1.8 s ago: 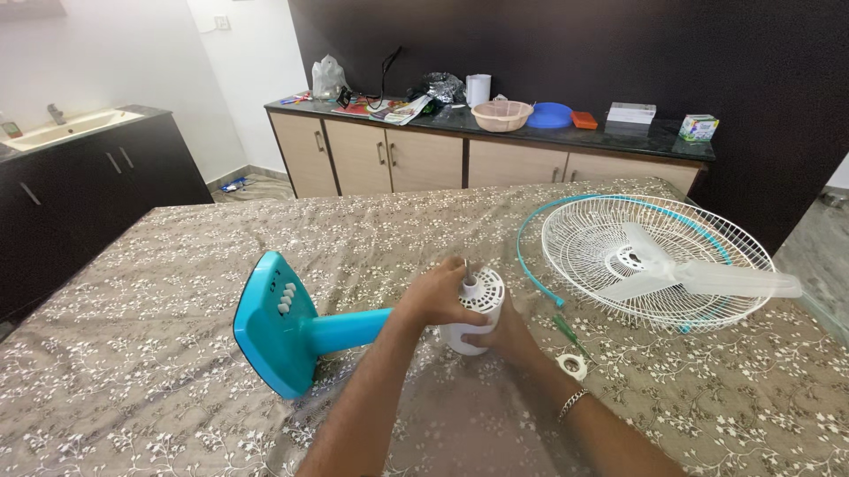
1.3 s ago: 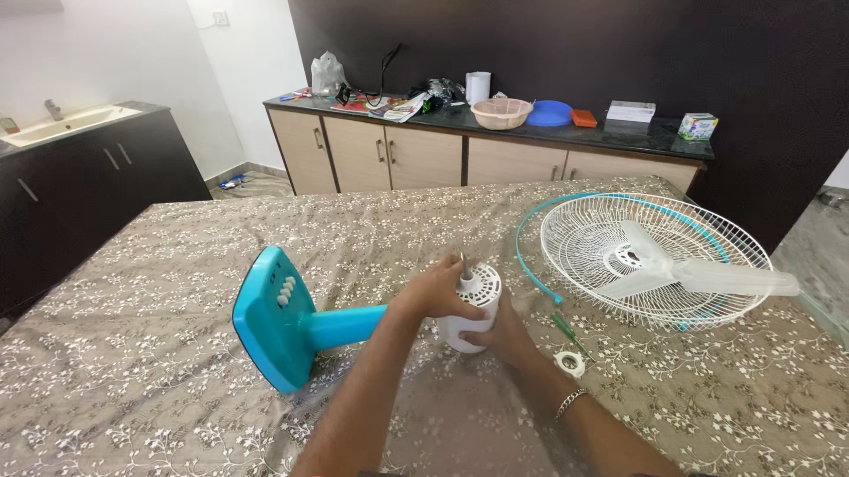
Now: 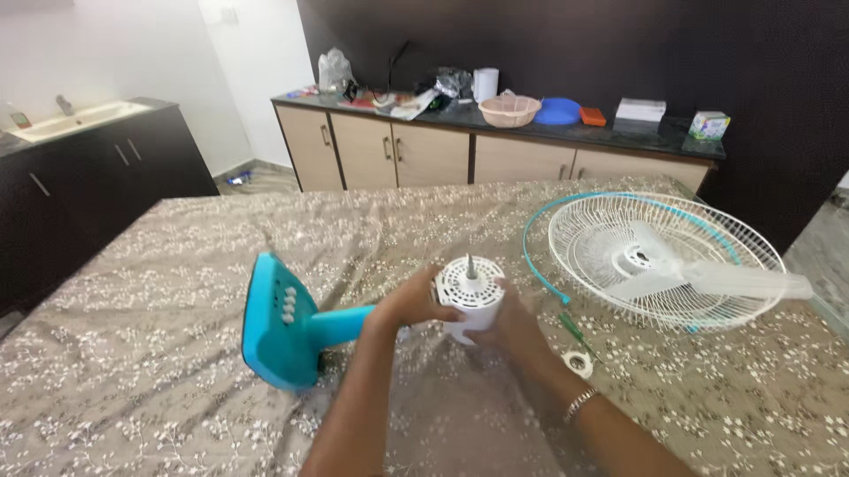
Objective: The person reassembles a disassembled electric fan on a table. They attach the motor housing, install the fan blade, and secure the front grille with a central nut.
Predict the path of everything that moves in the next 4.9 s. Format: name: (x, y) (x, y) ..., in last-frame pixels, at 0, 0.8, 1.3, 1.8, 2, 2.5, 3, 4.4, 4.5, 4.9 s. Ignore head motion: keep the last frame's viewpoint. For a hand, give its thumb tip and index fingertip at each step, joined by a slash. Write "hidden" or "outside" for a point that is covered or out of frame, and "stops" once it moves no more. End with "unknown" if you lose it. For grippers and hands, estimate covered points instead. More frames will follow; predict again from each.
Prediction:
teal fan stand with white motor: (358, 325) (361, 314) (369, 307) (369, 304) (374, 319) (376, 292) stops
left hand: (457, 318)/(448, 267) (487, 302)/(466, 246) (488, 321)/(480, 248) (397, 291)/(377, 297) (389, 308)/(399, 316) (387, 285)/(389, 283) (437, 321)/(425, 318) (488, 317)/(458, 273) stops
right hand: (466, 334)/(500, 276) (465, 333)/(482, 272) (466, 306)/(487, 260) (470, 316)/(502, 265) (481, 323)/(510, 276) (481, 325)/(512, 279) (483, 322)/(517, 279) (608, 273)/(613, 270) (635, 272)/(659, 276) (641, 278)/(691, 273)

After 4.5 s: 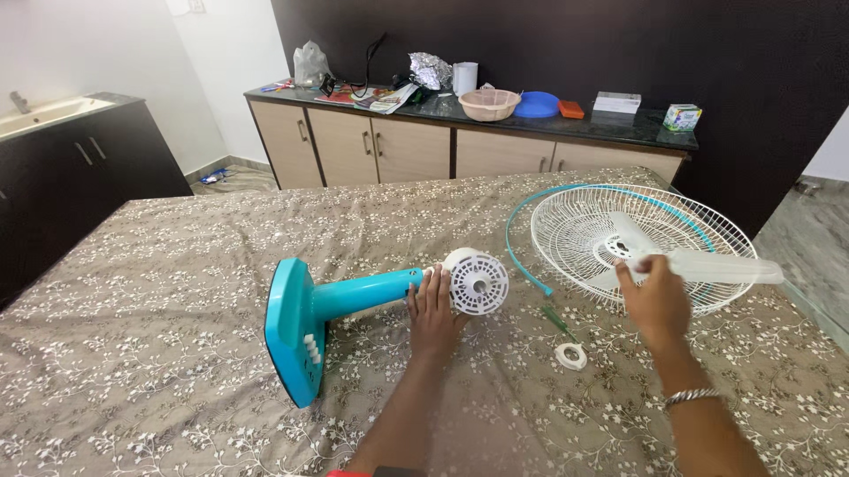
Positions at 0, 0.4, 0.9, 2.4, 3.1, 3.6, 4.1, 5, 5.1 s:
teal fan stand with white motor: (365, 291) (365, 291) (363, 290) (364, 291) (364, 289) (361, 291) (363, 288) (378, 271) (375, 270)
translucent three-blade propeller: (659, 261) (659, 257) (629, 195) (486, 295) (481, 287) (485, 286) stops
left hand: (474, 316)/(445, 273) (475, 315)/(445, 273) (473, 315)/(445, 272) (462, 296)/(442, 271) (459, 291)/(444, 267) (457, 309)/(446, 274) (467, 310)/(448, 272) (474, 347)/(467, 331) (480, 306)/(462, 262)
right hand: (617, 267)/(639, 269) (622, 271)/(669, 265) (617, 269)/(631, 247) (525, 334)/(518, 312) (541, 300)/(541, 284) (509, 314)/(513, 271) (485, 304)/(499, 267) (489, 294)/(501, 264) (489, 303)/(501, 266)

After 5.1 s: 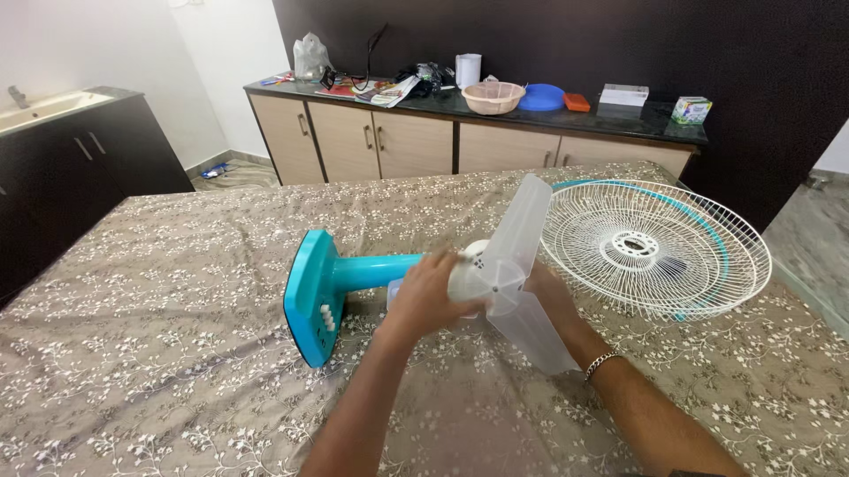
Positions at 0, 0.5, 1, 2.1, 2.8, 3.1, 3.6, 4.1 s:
translucent three-blade propeller: (495, 285) (497, 288) (494, 285) (491, 289) (491, 289) (491, 289) (490, 299) (550, 208)
left hand: (485, 310)/(466, 263) (509, 284)/(482, 267) (504, 273)/(475, 254) (401, 317)/(426, 295) (471, 300)/(470, 288) (473, 304)/(479, 298) (480, 315)/(477, 296) (484, 320)/(455, 284)
right hand: (494, 306)/(506, 268) (503, 300)/(505, 267) (518, 292)/(509, 262) (519, 291)/(516, 268) (512, 287)/(503, 256) (542, 291)/(529, 283) (547, 319)/(538, 315) (572, 262)/(568, 241)

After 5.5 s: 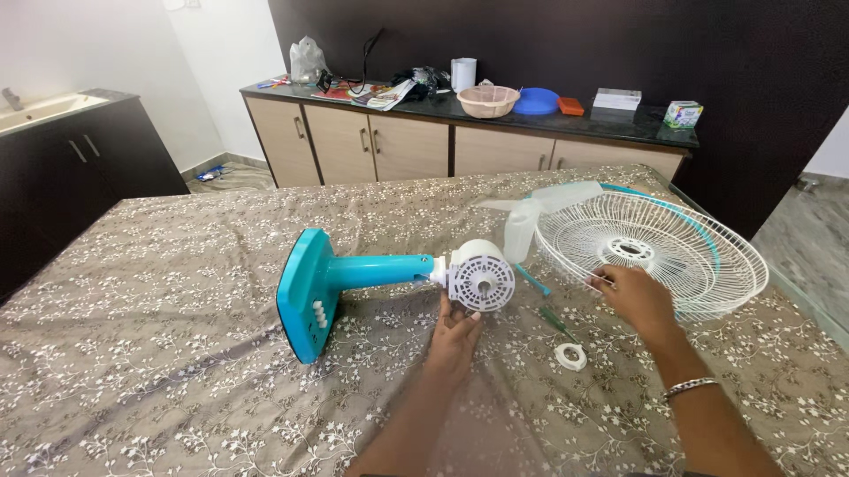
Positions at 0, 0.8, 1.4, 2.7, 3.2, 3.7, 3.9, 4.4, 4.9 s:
white wire grille with perforated hub: (630, 250) (631, 261) (623, 213) (481, 235) (480, 217) (473, 225) stops
left hand: (477, 321)/(447, 285) (476, 320)/(449, 286) (476, 327)/(449, 287) (440, 278)/(451, 265) (434, 268)/(449, 253) (428, 270)/(447, 257) (389, 280)/(430, 257) (367, 281)/(410, 249) (385, 288)/(402, 264)
right hand: (587, 287)/(597, 284) (621, 287)/(619, 269) (633, 317)/(642, 295) (517, 364)/(511, 361) (519, 332)/(515, 330) (511, 322)/(509, 320) (513, 325)/(511, 322) (512, 330)/(508, 330) (504, 320)/(496, 295)

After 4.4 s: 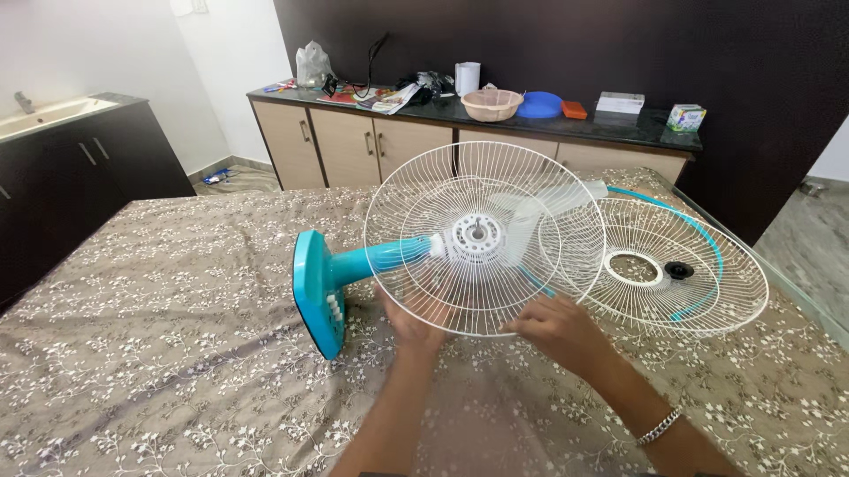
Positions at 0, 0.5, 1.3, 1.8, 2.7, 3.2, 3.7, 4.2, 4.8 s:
white wire grille with perforated hub: (476, 233) (477, 234) (477, 242) (476, 240) (476, 242) (477, 249) (485, 257) (486, 260) (488, 268)
left hand: (373, 282)/(416, 251) (390, 289)/(407, 266) (405, 313)/(401, 308) (429, 321)/(409, 316) (424, 327)/(404, 314) (418, 314)/(388, 301) (490, 271)/(479, 242) (490, 261)/(486, 258) (488, 268)/(488, 264)
right hand: (516, 332)/(512, 332) (508, 322)/(500, 297) (475, 233)/(475, 228) (477, 230)/(475, 225) (479, 232)/(473, 228) (477, 240)/(478, 234) (486, 250)/(486, 243) (538, 254)/(574, 225) (594, 250)/(601, 247)

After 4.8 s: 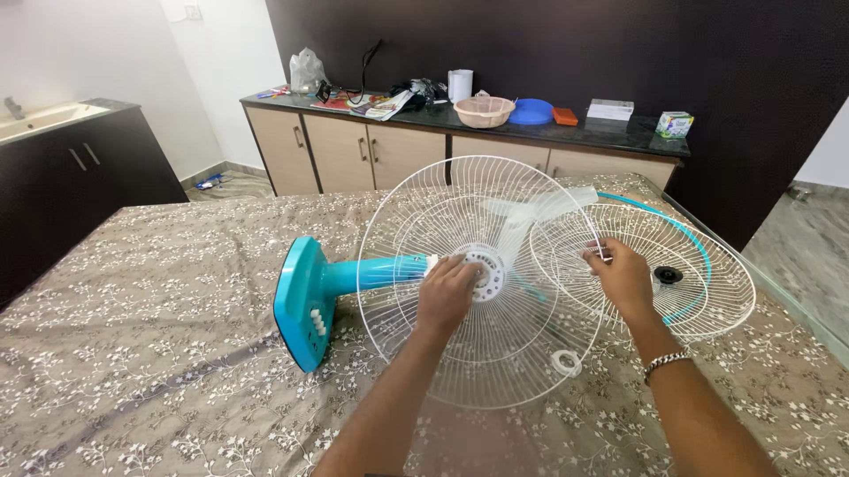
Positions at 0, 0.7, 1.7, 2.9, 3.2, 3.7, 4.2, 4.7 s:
white plastic lock nut: (566, 363) (566, 363) (566, 363) (617, 322) (533, 284) (469, 261) (472, 273) (476, 272)
left hand: (477, 272)/(477, 268) (475, 267)/(472, 259) (478, 274)/(475, 262) (478, 273)/(472, 254) (479, 274)/(474, 258) (472, 276)/(468, 263) (474, 280)/(456, 249) (476, 281)/(474, 259)
right hand: (583, 253)/(590, 250) (587, 348)/(590, 330) (583, 338)/(573, 334) (606, 344)/(623, 317) (525, 305)/(538, 271) (466, 281)/(471, 249) (469, 292)/(476, 259) (480, 276)/(481, 266)

